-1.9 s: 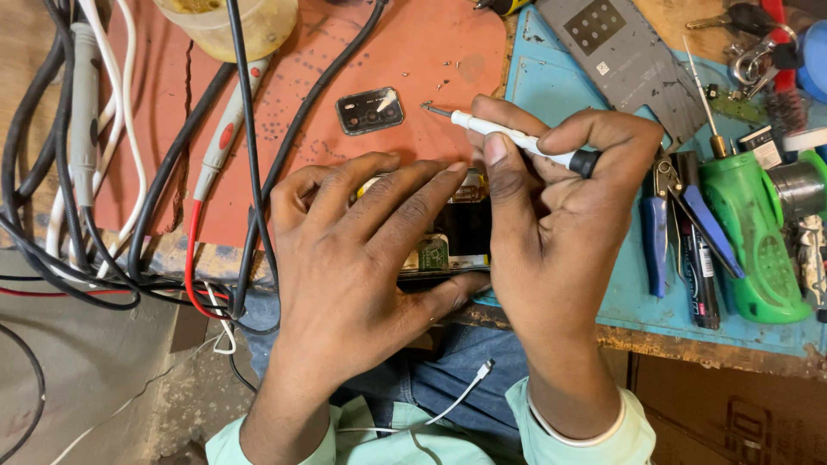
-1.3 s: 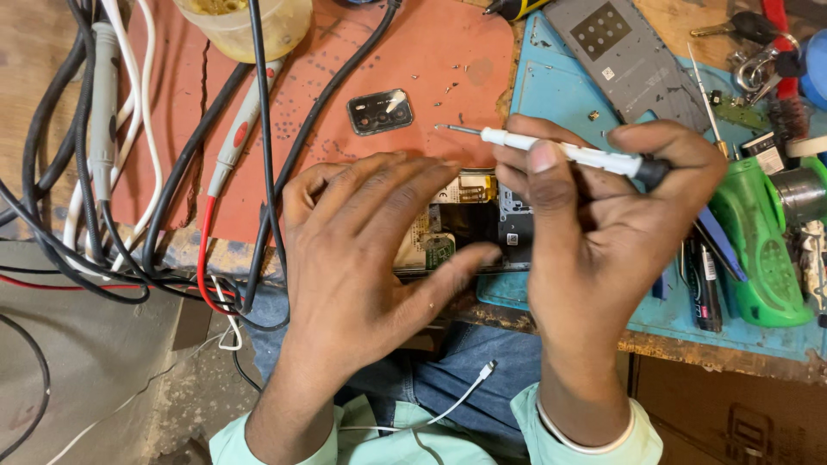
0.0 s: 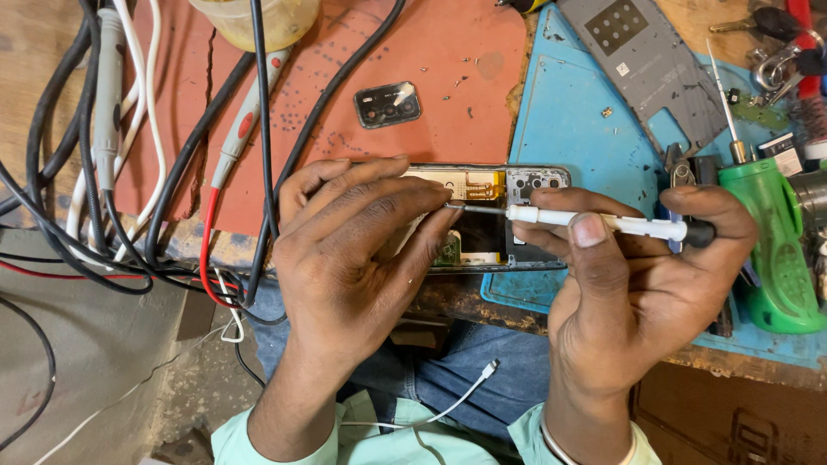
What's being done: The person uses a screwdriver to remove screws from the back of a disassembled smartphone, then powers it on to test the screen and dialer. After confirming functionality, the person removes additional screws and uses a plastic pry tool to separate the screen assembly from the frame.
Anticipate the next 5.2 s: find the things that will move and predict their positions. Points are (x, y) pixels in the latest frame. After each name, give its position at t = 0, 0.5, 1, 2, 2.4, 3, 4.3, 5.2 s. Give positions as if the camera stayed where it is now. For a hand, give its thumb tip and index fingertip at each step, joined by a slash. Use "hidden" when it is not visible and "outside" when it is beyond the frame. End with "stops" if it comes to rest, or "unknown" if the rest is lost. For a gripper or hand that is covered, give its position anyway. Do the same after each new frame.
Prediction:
white precision screwdriver with black cap: (594, 222) (600, 229) (610, 234) (616, 221) (618, 216) (735, 234) (680, 237) (693, 235)
left hand: (450, 211)/(440, 193) (451, 216)/(440, 195) (453, 223)/(452, 199) (454, 226)/(458, 196) (463, 231)/(467, 191) (447, 300)/(398, 162) (499, 270)/(468, 211) (503, 268)/(467, 162)
right hand: (597, 210)/(668, 200) (594, 216)/(672, 212) (579, 227)/(691, 207) (563, 226)/(760, 210) (549, 227)/(780, 206) (671, 252)/(820, 237) (626, 253)/(756, 222) (625, 251)/(795, 197)

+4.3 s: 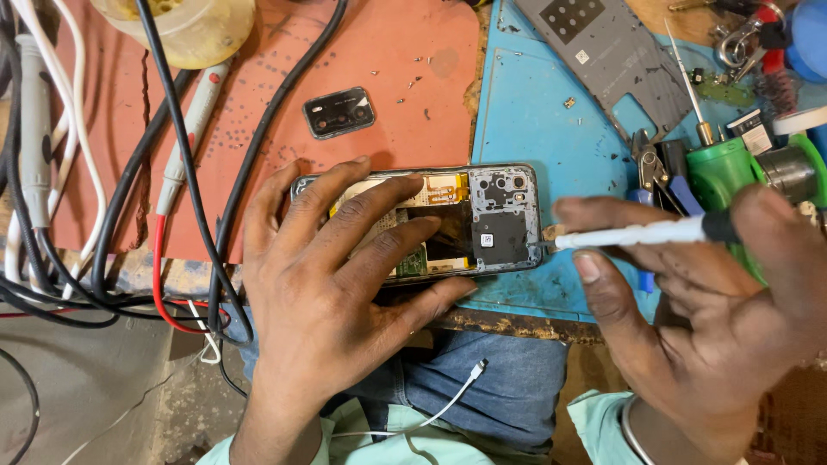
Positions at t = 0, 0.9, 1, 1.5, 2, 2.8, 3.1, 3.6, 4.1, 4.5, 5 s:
smartphone with back cover removed: (424, 222) (425, 219) (423, 222) (426, 224) (528, 166) (505, 238) (514, 242) (512, 237) (518, 238) (523, 237) (530, 241)
white precision screwdriver with black cap: (646, 234) (658, 232) (635, 228) (710, 266) (606, 329) (685, 277) (689, 287) (681, 276) (675, 274) (666, 270) (663, 267)
left hand: (464, 281)/(427, 222) (469, 277)/(420, 170) (469, 277)/(420, 171) (453, 286)/(417, 155) (502, 246)/(483, 173) (508, 258)/(503, 201) (513, 263)/(506, 211) (516, 263)/(506, 214) (521, 272)/(508, 221) (532, 269)/(510, 232) (537, 274)/(522, 221)
right hand: (595, 251)/(719, 217) (595, 248)/(757, 190) (598, 254)/(759, 195) (669, 288)/(716, 232) (542, 303)/(604, 211) (598, 276)/(575, 256) (593, 289)/(583, 258) (595, 279)/(581, 251) (592, 278)/(578, 260) (595, 266)/(578, 259) (589, 275)/(575, 274)

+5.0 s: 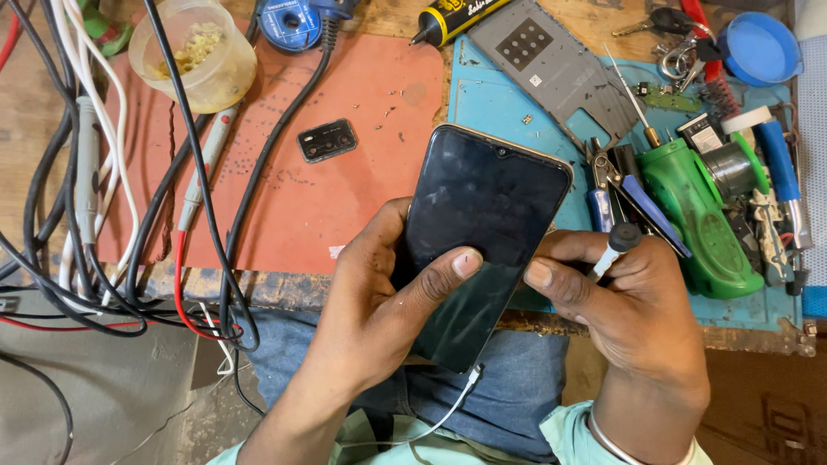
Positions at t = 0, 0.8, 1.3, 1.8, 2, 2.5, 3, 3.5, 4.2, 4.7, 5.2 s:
smartphone with back cover removed: (481, 242) (479, 240) (480, 243) (475, 243) (460, 238) (389, 249) (393, 228) (301, 270) (324, 246) (302, 254) (187, 308)
white precision screwdriver with black cap: (606, 258) (613, 258) (614, 262) (608, 259) (622, 275) (471, 382) (298, 393) hidden hidden (234, 421) (508, 357)
black charging cable: hidden hidden hidden hidden hidden (177, 442) (168, 464) outside outside (129, 461) outside
left hand: (468, 260)/(462, 221) (467, 262)/(461, 222) (468, 263)/(464, 220) (467, 260)/(461, 217) (448, 249)/(443, 211) (376, 274)/(381, 219) (399, 309)/(404, 220) (311, 307)/(321, 222) (334, 308)/(352, 228) (306, 291)/(338, 217) (86, 303)/(219, 224)
right hand: (539, 270)/(533, 273) (541, 271)/(533, 277) (544, 275)/(533, 272) (539, 267)/(526, 264) (559, 280)/(545, 267) (437, 387)/(441, 376) (301, 407)/(301, 387) (289, 385)/(291, 362) (313, 342)/(312, 321) (309, 363)/(304, 342) (486, 397)/(468, 376)

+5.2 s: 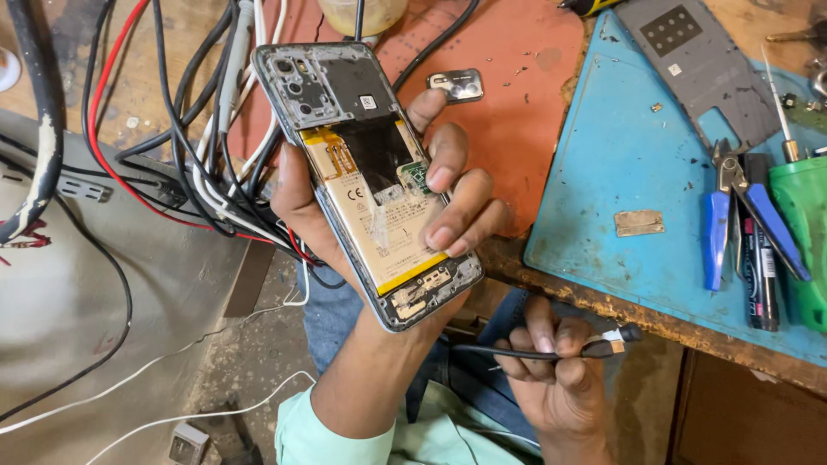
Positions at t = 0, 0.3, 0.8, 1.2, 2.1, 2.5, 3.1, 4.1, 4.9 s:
smartphone with back cover removed: (370, 187) (383, 197) (383, 198) (432, 193) (532, 155) (515, 153) (519, 162) (459, 139) (475, 165)
white precision screwdriver with black cap: (605, 338) (579, 397) (535, 396) (549, 392) (561, 358) (558, 371) (563, 387) (584, 376) (634, 395)
black charging cable: (517, 353) hidden hidden hidden (687, 281) (777, 270) hidden hidden hidden
left hand: (281, 158)/(436, 112) (284, 171)/(449, 99) (287, 201)/(450, 107) (408, 201)/(489, 142) (435, 154)/(504, 127) (423, 166)/(554, 133) (437, 178)/(563, 165) (357, 153)/(478, 112) (371, 177)/(525, 155)
right hand: (572, 371)/(555, 348) (504, 367)/(510, 331) (493, 338)/(505, 315) (513, 328)/(515, 314) (521, 317)/(547, 300) (517, 321)/(549, 303) (528, 322)/(557, 306) (526, 321)/(549, 301) (581, 338)/(587, 323)

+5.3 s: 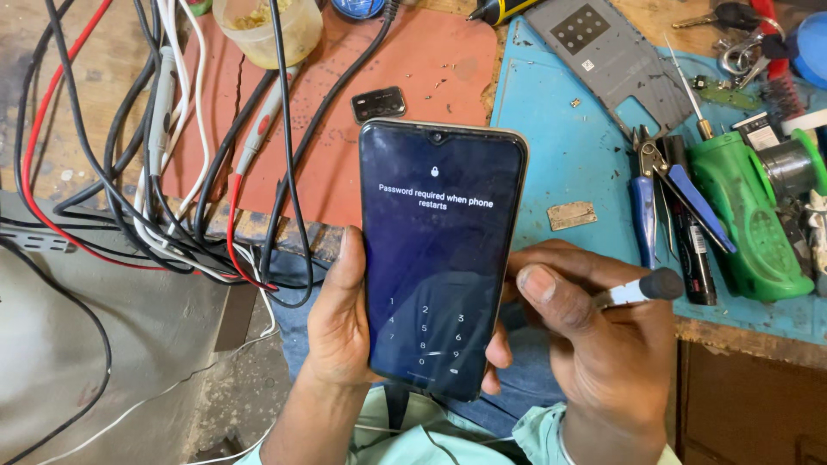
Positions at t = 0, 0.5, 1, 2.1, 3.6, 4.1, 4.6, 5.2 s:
smartphone with back cover removed: (437, 258) (443, 257) (443, 243) (444, 244) (404, 152) (401, 155) (429, 204) (454, 254)
white precision screwdriver with black cap: (625, 294) (600, 255) (595, 237) (594, 237) (567, 283) (576, 283) (632, 287) (638, 321)
left hand: (335, 231)/(485, 243) (346, 226)/(488, 248) (358, 209)/(491, 232) (362, 208)/(485, 231) (291, 186)/(424, 144) (282, 199)/(404, 139) (334, 218)/(408, 158) (356, 251)/(427, 226)
right hand: (541, 281)/(505, 272) (527, 263)/(491, 270) (527, 244)/(493, 247) (526, 246)/(496, 257) (483, 285)/(486, 238) (510, 278)/(500, 244) (550, 257)/(554, 235) (533, 283)/(555, 265)

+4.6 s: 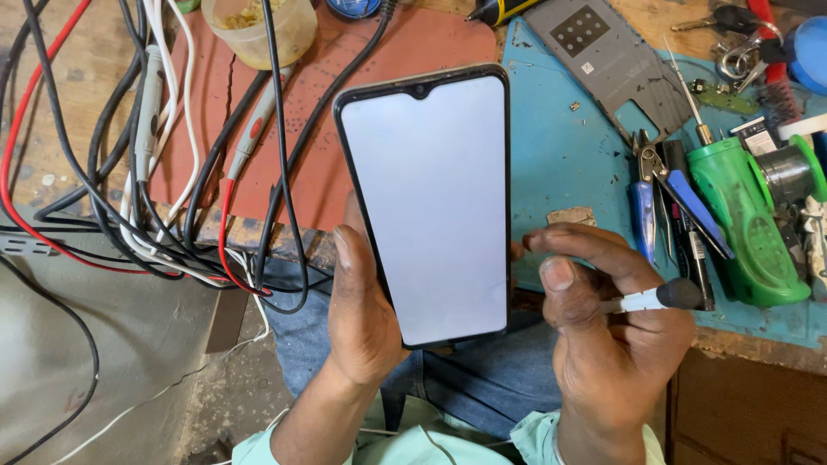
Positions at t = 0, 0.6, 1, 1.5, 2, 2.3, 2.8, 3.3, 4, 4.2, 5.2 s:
smartphone with back cover removed: (433, 213) (456, 261) (446, 267) (445, 266) (470, 247) (478, 234) (471, 195) (474, 200) (606, 206) (445, 252) (427, 177)
white precision screwdriver with black cap: (640, 301) (645, 335) (635, 338) (629, 341) (621, 335) (673, 372) (583, 352) (501, 329) (744, 299) (681, 386) (591, 336)
left hand: (336, 229)/(410, 164) (356, 257)/(428, 231) (353, 258)/(428, 232) (356, 254)/(438, 229) (369, 244)/(444, 213) (382, 232)/(437, 199) (411, 229)/(339, 115) (427, 263)/(369, 115) (454, 281)/(449, 248) (332, 225)/(330, 198) (506, 247)/(377, 103)
right hand: (557, 268)/(559, 245) (538, 295)/(560, 276) (531, 302)/(548, 278) (528, 301)/(546, 279) (512, 306)/(539, 264) (535, 308)/(569, 286) (526, 243)/(548, 216) (488, 258)/(490, 237) (661, 262)/(677, 209) (549, 303)/(571, 270) (516, 296)/(516, 278)

